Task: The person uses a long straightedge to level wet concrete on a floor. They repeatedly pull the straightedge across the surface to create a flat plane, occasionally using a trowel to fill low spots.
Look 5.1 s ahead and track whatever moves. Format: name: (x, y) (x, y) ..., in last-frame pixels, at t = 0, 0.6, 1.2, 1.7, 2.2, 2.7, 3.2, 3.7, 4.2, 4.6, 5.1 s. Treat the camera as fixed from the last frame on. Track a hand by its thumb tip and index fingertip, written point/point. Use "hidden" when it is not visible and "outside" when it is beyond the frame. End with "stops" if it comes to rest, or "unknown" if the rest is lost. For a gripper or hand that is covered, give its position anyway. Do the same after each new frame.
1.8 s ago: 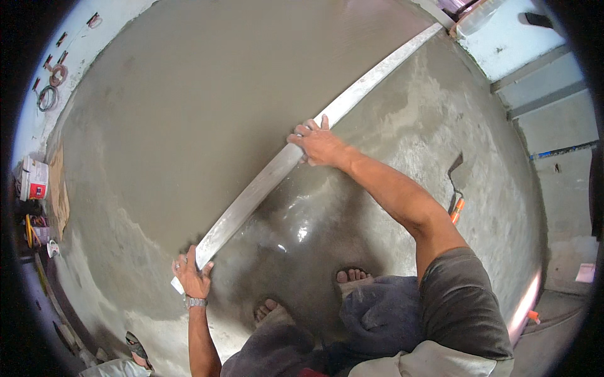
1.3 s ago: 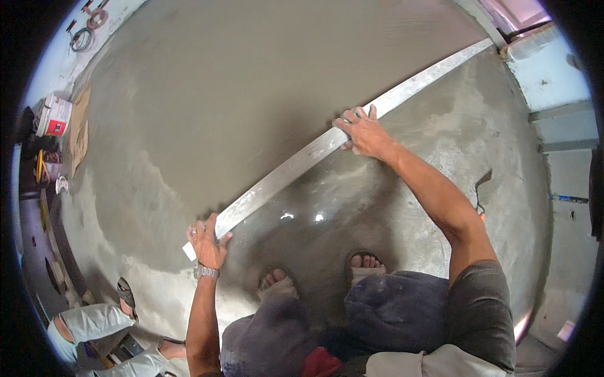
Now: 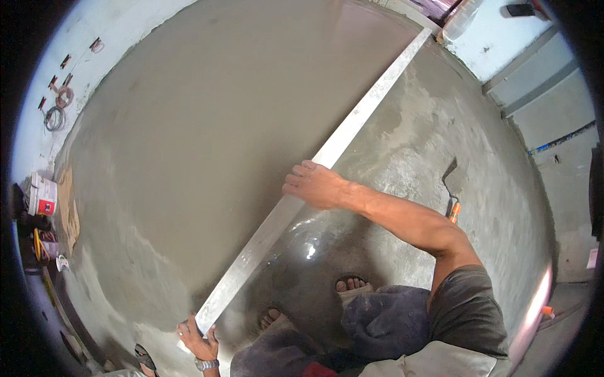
long aluminum straightedge: (316, 172) (347, 167) (341, 177) (341, 184) (465, 223) (423, 232) (148, 274) (226, 362) (250, 360) (264, 361) (412, 322)
trowel with orange handle: (451, 190) (451, 190) (450, 223) (458, 260) stops
left hand: (214, 325)/(190, 316) (203, 342)/(189, 328) (198, 338)/(198, 333) (201, 374)/(177, 357) outside unknown
right hand: (306, 196)/(288, 187) (334, 210)/(327, 186) (450, 256)/(456, 255) (426, 230)/(435, 225) (423, 199)/(437, 201) (373, 313)/(415, 253) outside/(253, 340) outside/(274, 357) (426, 290)/(394, 252) (468, 98)/(438, 75) (481, 65)/(462, 54)

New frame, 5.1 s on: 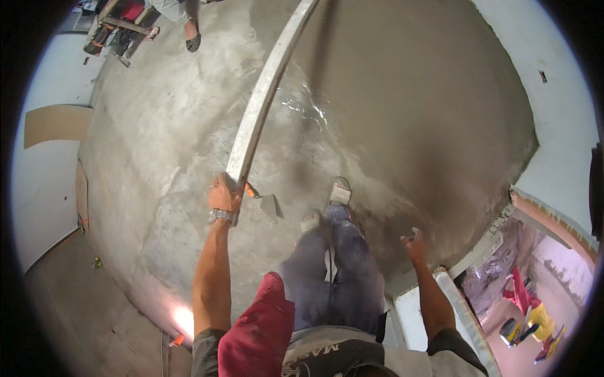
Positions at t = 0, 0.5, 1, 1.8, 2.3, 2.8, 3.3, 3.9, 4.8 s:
long aluminum straightedge: (261, 102) (261, 85) (265, 102) (253, 98) (240, 91) (249, 89) (248, 94) (256, 90) (269, 100)
left hand: (239, 189)/(222, 175) (235, 181)/(222, 172) (248, 160)/(238, 152) (242, 132)/(233, 120) (225, 125)/(218, 112) (245, 109)/(237, 95) (245, 115)/(241, 102) (253, 111)/(250, 96) (264, 123)/(261, 107)
right hand: (402, 238)/(414, 227) (366, 235)/(378, 223) (342, 196)/(349, 184) (345, 220)/(351, 208) (349, 225)/(357, 214) (352, 224)/(359, 214) (349, 227)/(356, 217) (346, 224)/(356, 215) (345, 222)/(356, 213)

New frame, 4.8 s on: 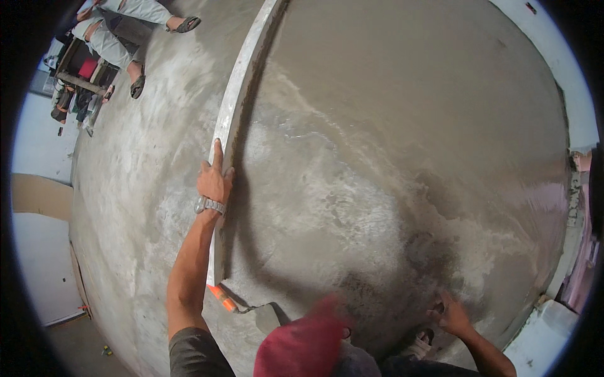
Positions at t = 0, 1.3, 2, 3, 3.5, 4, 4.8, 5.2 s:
long aluminum straightedge: (227, 123) (259, 110) (277, 121) (249, 97) (253, 114) (270, 118) (291, 111) (240, 106)
left hand: (230, 169)/(215, 137) (264, 154)/(249, 121) (280, 169)/(265, 134) (245, 140)/(236, 103) (257, 160)/(246, 122) (274, 161)/(263, 121) (293, 157)/(280, 115) (239, 149)/(232, 113)
right hand: (426, 314)/(439, 290) (427, 312)/(436, 284) (427, 319)/(435, 291) (433, 314)/(444, 285) (428, 311)/(437, 282) (429, 313)/(438, 284) (346, 317)/(351, 282) (306, 319)/(310, 284)

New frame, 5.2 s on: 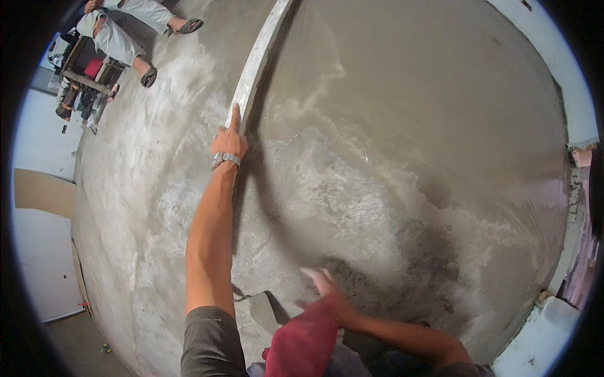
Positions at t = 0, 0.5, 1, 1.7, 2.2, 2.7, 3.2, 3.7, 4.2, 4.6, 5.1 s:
long aluminum straightedge: (243, 102) (270, 108) (278, 102) (290, 97) (294, 100) (303, 95) (310, 90) (321, 100) (332, 94) (339, 98) (346, 103)
left hand: (240, 142)/(235, 108) (276, 148)/(266, 111) (279, 141)/(268, 104) (296, 130)/(281, 96) (300, 136)/(286, 99) (309, 132)/(293, 95) (316, 129)/(303, 91) (325, 137)/(312, 98) (334, 133)/(321, 96) (341, 135)/(328, 96) (347, 140)/(335, 101)
right hand: (298, 304)/(304, 269) (318, 305)/(324, 273) (251, 270)/(278, 230) (272, 253)/(294, 211) (280, 260)/(300, 218) (290, 255)/(311, 213) (293, 254)/(318, 210) (310, 264)/(332, 220) (318, 259)/(343, 216) (327, 261)/(350, 218) (337, 268)/(358, 226)

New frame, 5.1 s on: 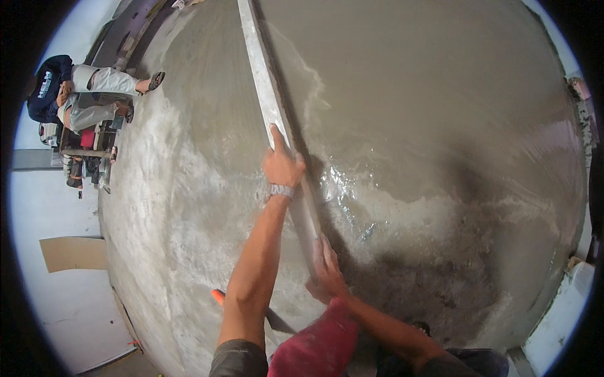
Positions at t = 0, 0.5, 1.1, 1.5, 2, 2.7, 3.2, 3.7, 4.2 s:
long aluminum straightedge: (277, 124) (294, 126) (305, 131) (311, 131) (314, 130) (312, 133) (322, 147) (344, 140) (326, 128)
left hand: (295, 156)/(269, 125) (314, 158)/(286, 124) (323, 160)/(295, 126) (330, 163)/(303, 127) (341, 163)/(310, 127) outside/(218, 367) outside unknown
right hand: (311, 278)/(317, 238) (325, 284)/(333, 244) (336, 287)/(343, 247) (339, 290)/(350, 251) (347, 290)/(360, 248) (351, 282)/(362, 244) (348, 276)/(357, 246) (340, 273)/(353, 244) (338, 286)/(352, 254)

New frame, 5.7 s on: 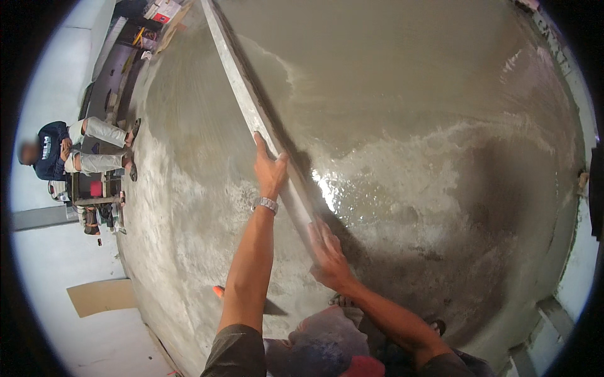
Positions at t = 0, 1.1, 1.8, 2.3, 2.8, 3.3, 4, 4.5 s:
long aluminum straightedge: (259, 127) (273, 119) (285, 118) (291, 113) (300, 117) (308, 110) (318, 115) (329, 119)
left hand: (283, 154)/(255, 132) (296, 142)/(266, 122) (309, 144)/(277, 120) (317, 144)/(284, 120) (326, 147)/(292, 123) (334, 142)/(300, 117) (341, 147)/(308, 121) (356, 151)/(320, 125)
right hand: (317, 261)/(312, 223) (330, 255)/(327, 212) (343, 263)/(342, 219) (351, 260)/(350, 218) (359, 267)/(362, 223) (362, 265)/(368, 221) (374, 267)/(378, 226) (384, 271)/(390, 229)

